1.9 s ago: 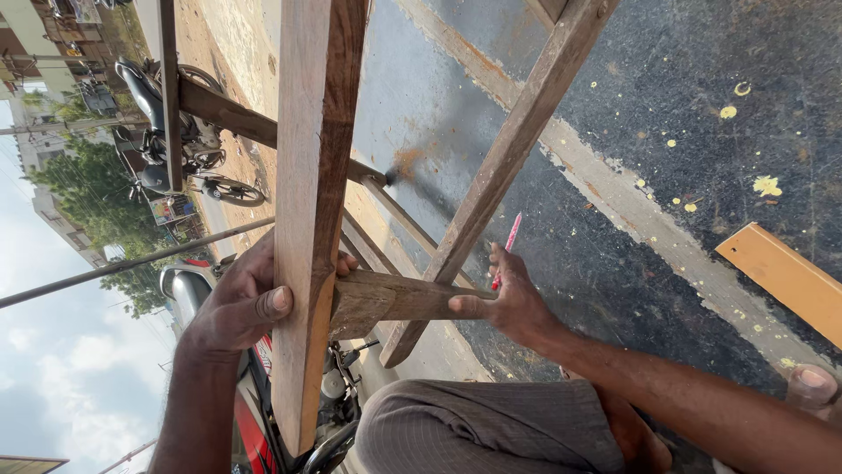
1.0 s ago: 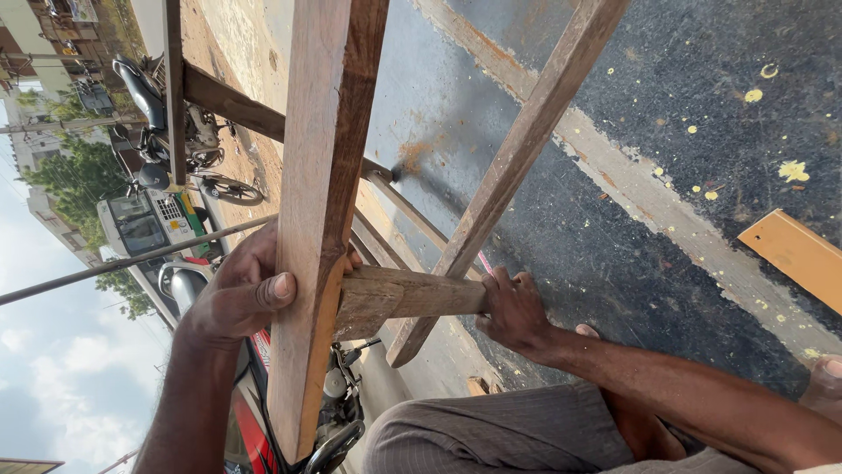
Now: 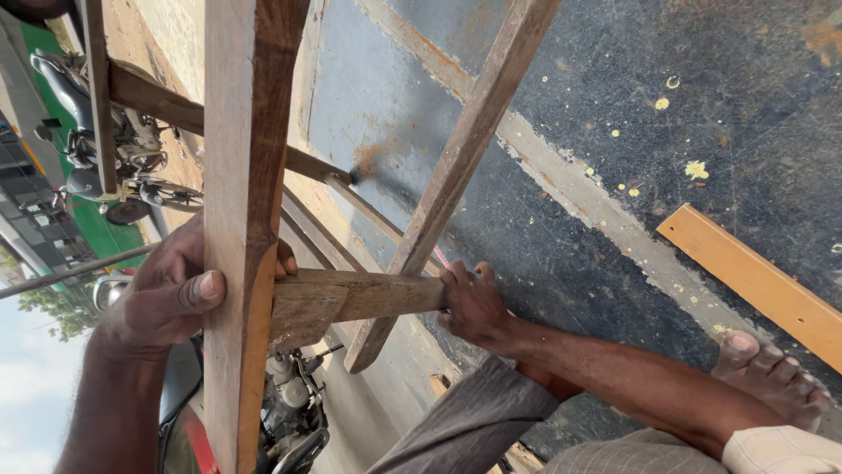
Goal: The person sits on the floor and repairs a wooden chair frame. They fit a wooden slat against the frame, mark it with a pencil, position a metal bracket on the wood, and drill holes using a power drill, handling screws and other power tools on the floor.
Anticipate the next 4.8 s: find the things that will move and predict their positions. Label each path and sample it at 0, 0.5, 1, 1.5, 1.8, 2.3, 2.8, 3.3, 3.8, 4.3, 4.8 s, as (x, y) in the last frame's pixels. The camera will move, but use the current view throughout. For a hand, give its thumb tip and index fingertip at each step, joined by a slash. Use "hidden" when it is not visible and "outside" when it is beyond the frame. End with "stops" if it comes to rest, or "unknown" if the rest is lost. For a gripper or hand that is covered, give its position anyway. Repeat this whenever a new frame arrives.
shaped wooden slat: (245, 204) (260, 202) (243, 209) (174, 190) (139, 195) (130, 212) (116, 225) (119, 215) (189, 127) (112, 155) (241, 137)
pink pencil: (442, 258) (447, 254) (467, 256) (339, 288) (306, 289) (289, 306) (293, 325) (280, 303) (316, 329) (567, 282) (354, 61)
left hand: (211, 281)/(269, 237) (212, 279)/(269, 200) (202, 282)/(259, 228) (183, 301)/(231, 196) (178, 319)/(197, 174) (181, 328)/(195, 177) (162, 298)/(186, 189) (188, 294)/(188, 185) (184, 297)/(232, 204) (169, 327)/(213, 201) (203, 274)/(260, 201)
right hand: (440, 317)/(444, 276) (444, 313)/(448, 275) (470, 301)/(468, 267) (389, 295)/(369, 279) (344, 288)/(325, 285) (342, 302)/(316, 301) (337, 311)/(314, 311) (326, 305)/(306, 307) (363, 302)/(346, 312) (555, 301)/(539, 294) (398, 134)/(351, 37)

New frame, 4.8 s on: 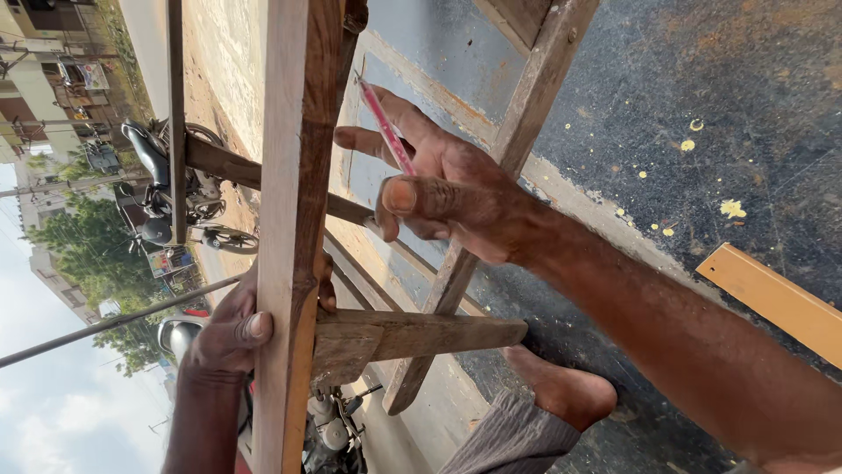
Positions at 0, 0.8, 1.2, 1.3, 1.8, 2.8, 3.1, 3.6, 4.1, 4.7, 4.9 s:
shaped wooden slat: (295, 198) (314, 224) (317, 159) (346, 151) (502, 191) outside (683, 226) (782, 228) outside outside outside
pink pencil: (391, 137) (352, 160) (363, 69) outside outside hidden outside hidden hidden hidden hidden
left hand: (262, 320)/(310, 251) (307, 471)/(255, 398) (282, 388)/(261, 359) (301, 381)/(276, 346) (365, 422)/(348, 389) (693, 359)/(668, 339) (489, 437)/(500, 364) (587, 359)/(603, 326) (658, 337)/(672, 318) (623, 312)/(627, 288) (622, 313)/(625, 289)
right hand: (429, 202)/(388, 112) (341, 165)/(323, 156) (383, 67)/(379, 82) outside outside outside outside (840, 358)/outside outside (829, 356)/outside outside

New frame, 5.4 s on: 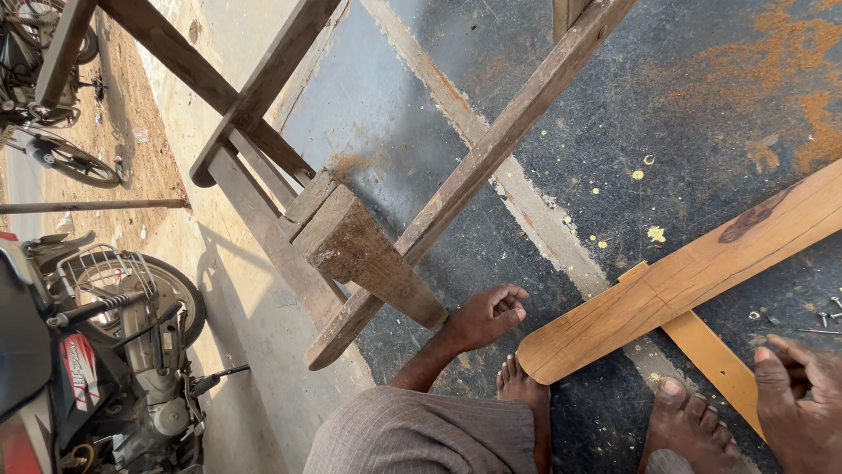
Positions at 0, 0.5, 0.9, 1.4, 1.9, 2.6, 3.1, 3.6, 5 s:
left hand: (523, 314)/(524, 297) (524, 314)/(525, 296) (526, 327)/(528, 306) (506, 327)/(510, 310) (523, 315)/(525, 296) (487, 308)/(489, 294) (489, 309)/(488, 293) (487, 310)/(490, 290) (643, 319)/(652, 299)
right hand: (766, 352)/(778, 343) (781, 367)/(792, 362) outside outside (669, 374)/(691, 380) outside outside outside (668, 317)/(677, 313)

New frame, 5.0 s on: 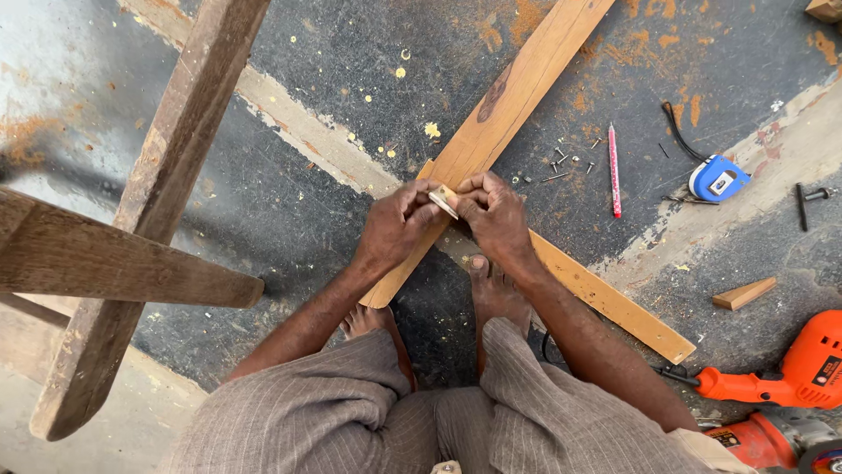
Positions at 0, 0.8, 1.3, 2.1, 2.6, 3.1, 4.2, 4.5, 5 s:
brass angle bracket: (443, 201) (454, 173) (454, 171) (455, 171) stops
left hand: (435, 209)/(438, 189) (434, 174)/(435, 162) (435, 174)/(438, 160) (438, 171)/(442, 155) (441, 177)/(451, 147) (446, 175)/(449, 153) stops
right hand: (453, 200)/(459, 195) (459, 194)/(460, 178) (462, 195)/(464, 174) (464, 197)/(470, 174) (462, 199)/(471, 167) (463, 195)/(470, 169) (463, 196)/(473, 172) (462, 196)/(473, 171) (468, 190)/(477, 166)

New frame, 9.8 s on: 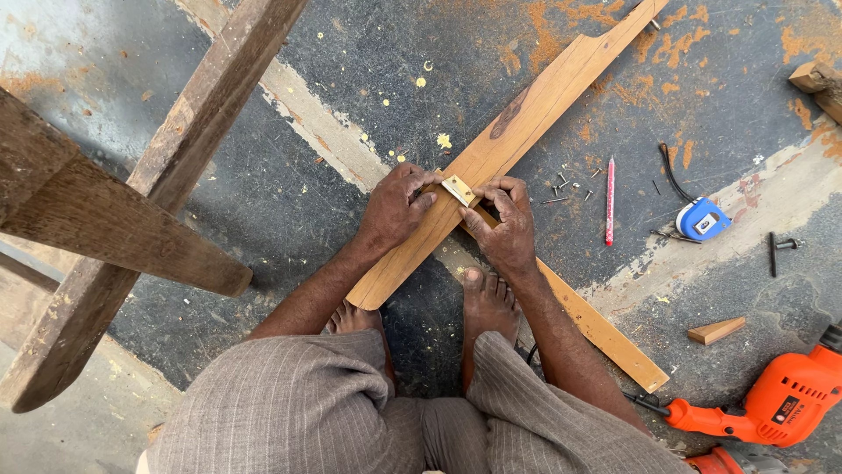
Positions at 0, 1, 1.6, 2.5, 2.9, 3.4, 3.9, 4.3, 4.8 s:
brass angle bracket: (459, 190) (459, 189) (457, 184) (466, 215) stops
orange power drill: (789, 399) (789, 399) (789, 399) (789, 399) (789, 399) (789, 399) (789, 399) (774, 408) (631, 361)
black drill chuck key: (778, 250) (778, 250) (778, 250) (778, 250) (778, 250) (778, 250) (807, 388) hidden hidden
left hand: (434, 196)/(438, 178) (434, 196)/(439, 180) (438, 189)/(441, 171) (472, 169)/(479, 147) (697, 243)/(722, 223) (627, 203)/(626, 181) (635, 286)/(627, 269) (691, 373)/(682, 338) (581, 230)/(621, 303)
right hand: (460, 215)/(475, 195) (462, 215)/(477, 195) (465, 207)/(477, 186) (640, 415)/(651, 410) (670, 458)/(687, 459) (753, 268)/(787, 259) (826, 392)/(837, 392) (710, 392)/(805, 388) (570, 351)/(643, 329)

